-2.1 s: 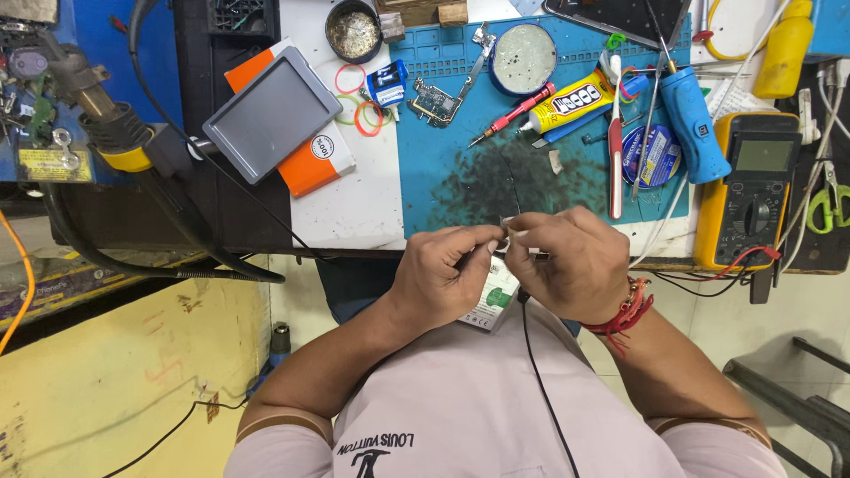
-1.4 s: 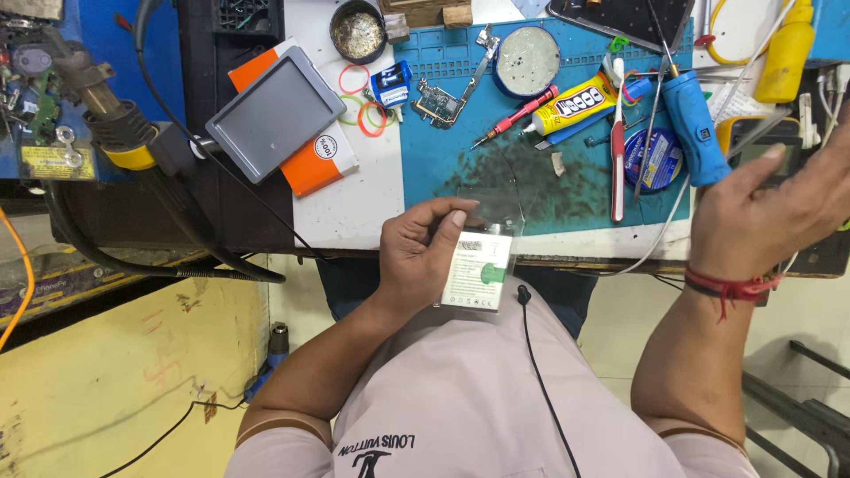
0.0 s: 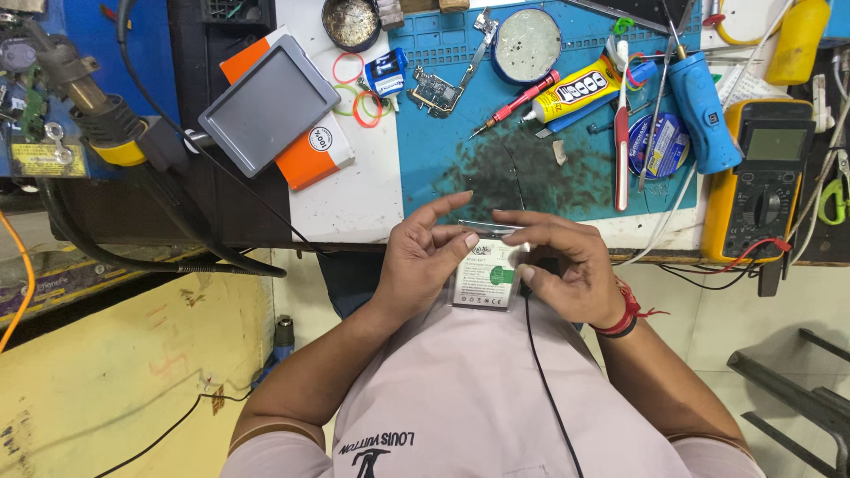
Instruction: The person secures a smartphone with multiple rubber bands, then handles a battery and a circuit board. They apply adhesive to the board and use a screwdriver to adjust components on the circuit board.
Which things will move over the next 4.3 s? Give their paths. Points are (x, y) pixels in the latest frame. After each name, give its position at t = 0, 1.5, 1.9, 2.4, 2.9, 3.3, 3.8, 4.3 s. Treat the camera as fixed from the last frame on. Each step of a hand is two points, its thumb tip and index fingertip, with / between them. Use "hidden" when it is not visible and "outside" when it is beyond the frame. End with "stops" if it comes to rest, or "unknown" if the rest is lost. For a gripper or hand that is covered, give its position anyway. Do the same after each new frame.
white phone battery in clear sleeve: (486, 272) (490, 265) (486, 258) (522, 169) hidden hidden hidden hidden
yellow glue tube: (575, 92) (575, 92) (575, 92) (575, 92) (575, 92) (575, 92) (575, 92) (602, 73)
red precision screwdriver: (519, 101) (519, 101) (519, 101) (519, 101) (519, 101) (519, 101) (519, 101) (547, 79)
left hand: (469, 239)/(470, 195) (484, 255)/(493, 242) (486, 247)/(487, 243) (452, 208)/(463, 187) (441, 226)/(449, 217) (449, 230)/(457, 219) (475, 157)/(463, 127) (459, 100)/(427, 46)
right hand: (526, 267)/(511, 239) (514, 256)/(512, 259) (509, 260)/(506, 254) (548, 178)/(541, 170) unknown

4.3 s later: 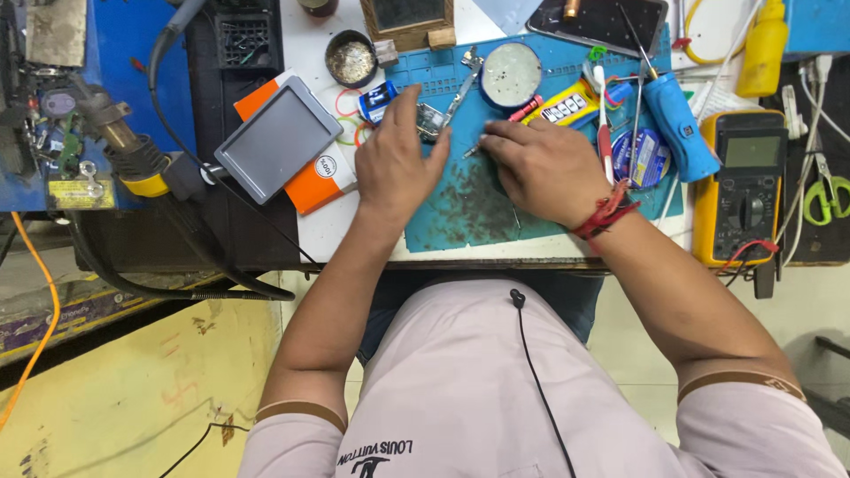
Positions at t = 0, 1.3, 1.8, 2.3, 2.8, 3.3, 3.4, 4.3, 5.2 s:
L-shaped phone circuit board: (430, 121) (464, 186) (471, 186) (470, 191) (477, 197) stops
yellow glue tube: (564, 108) (613, 65) (613, 65) (613, 65) (613, 65) (613, 65) (613, 65) hidden hidden
red precision screwdriver: (518, 114) (527, 61) stops
red and white toothbrush: (604, 138) (622, 100) (601, 142) stops
workbench drawer with parts: hidden hidden hidden hidden hidden hidden (605, 272) (665, 278) (654, 287)
left hand: (445, 134)/(414, 89) (470, 207)/(467, 152) (474, 209)/(473, 152) (475, 214)/(474, 162) (476, 214)/(474, 163) (478, 215)/(477, 164) (478, 215)/(477, 165) (483, 200)/(482, 152) (479, 219)/(488, 170)
right hand: (505, 165)/(487, 138) (556, 155)/(553, 136) (537, 174)/(538, 155) (534, 152)/(542, 113) (525, 290)/(531, 284) (560, 289)/(575, 286) (560, 289)/(574, 286) (560, 340)/(567, 335) (611, 304)/(605, 310)

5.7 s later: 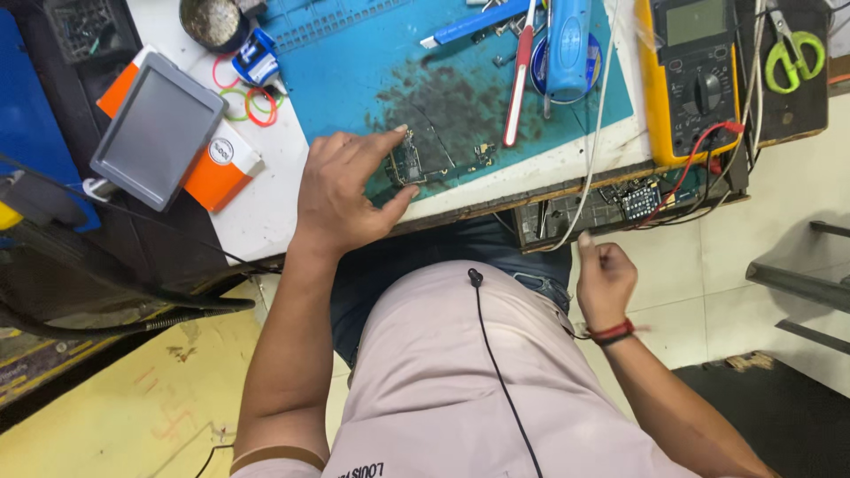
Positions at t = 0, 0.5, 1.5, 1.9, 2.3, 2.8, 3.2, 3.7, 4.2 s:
yellow glue tube: hidden hidden (395, 12) (352, 160) (342, 159) (340, 160) (340, 161) (345, 170) outside
workbench drawer with parts: (627, 208) (626, 206) (646, 208) stops
left hand: (410, 188)/(401, 129) (427, 169)/(412, 117) (392, 7)/outside (338, 157)/(350, 130) (329, 162)/(344, 140) (327, 164)/(342, 143) (327, 163)/(342, 142) (347, 176)/(346, 147) outside
right hand: (589, 228)/(586, 247) (614, 205)/(619, 193) (543, 179)/(548, 152) (458, 192)/(453, 164) (445, 198)/(440, 171) (441, 200)/(438, 170) (432, 196)/(431, 173) (432, 194)/(435, 177) (517, 124)/(454, 160)

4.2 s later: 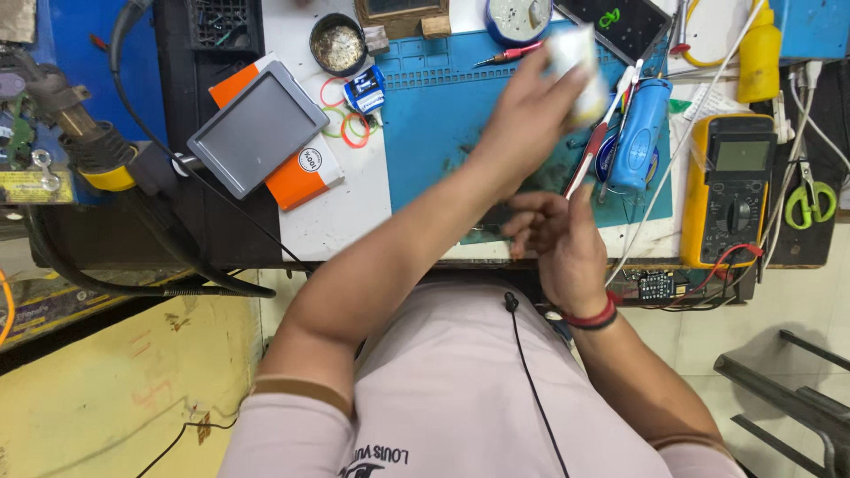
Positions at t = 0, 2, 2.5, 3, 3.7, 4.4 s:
L-shaped phone circuit board: hidden (451, 190) (452, 172) stops
yellow glue tube: (578, 73) outside hidden hidden hidden hidden
green soldering iron: hidden hidden (689, 236) (528, 232) stops
left hand: (579, 68)/(578, 36) (455, 215)/(443, 154) (460, 203)/(440, 140) (455, 200)/(443, 144) stops

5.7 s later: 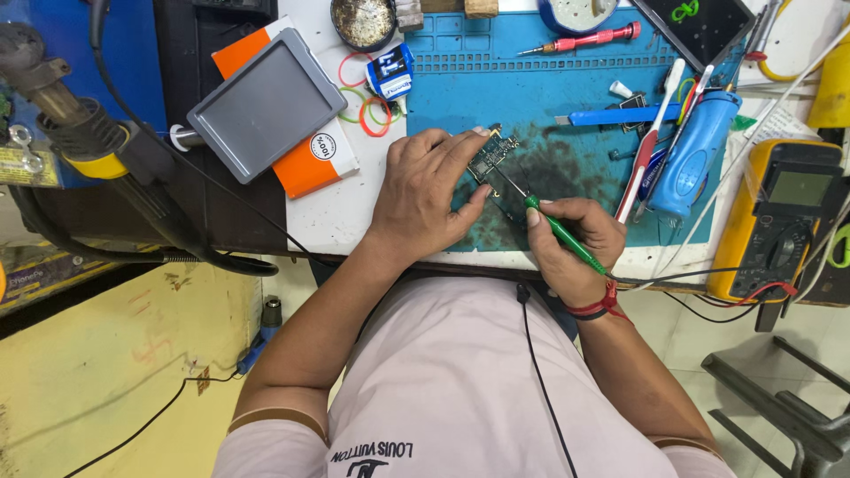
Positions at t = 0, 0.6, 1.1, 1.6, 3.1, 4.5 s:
left hand: (484, 192)/(485, 130) (484, 192)/(484, 131) (483, 193)/(486, 131) (484, 192)/(485, 133) (485, 194)/(486, 132) (469, 180)/(472, 133)

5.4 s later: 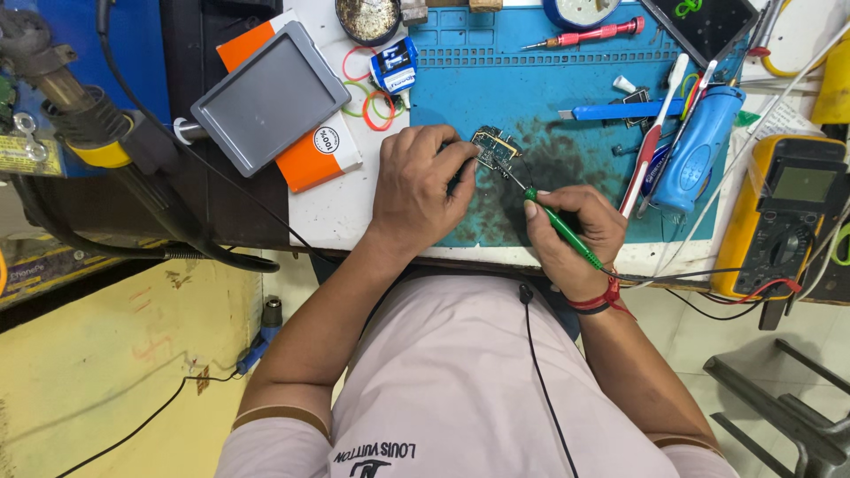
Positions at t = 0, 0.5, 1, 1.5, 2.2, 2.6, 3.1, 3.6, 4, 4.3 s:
L-shaped phone circuit board: (494, 149) (495, 149) (494, 149) (493, 148) (495, 150) (501, 160) (489, 181) (490, 171) (492, 163) (492, 163)
green soldering iron: (562, 228) (563, 228) (563, 227) (560, 228) (601, 235) (617, 267) (621, 275) (573, 236) stops
left hand: (474, 169)/(473, 151) (474, 169)/(475, 151) (475, 168)/(473, 152) (473, 168)/(474, 152) (471, 166)/(472, 148) (504, 196)/(484, 142) (489, 205)/(492, 145) (486, 202)/(487, 139) (488, 196)/(489, 134) (487, 195)/(488, 134)
right hand: (532, 205)/(542, 199) (531, 206)/(541, 199) (533, 204)/(543, 200) (532, 203)/(542, 198) (577, 204)/(588, 200) (584, 236)/(593, 232) (585, 237)/(590, 237) (537, 211)/(545, 205) (533, 204)/(541, 203) (531, 203)/(540, 201)

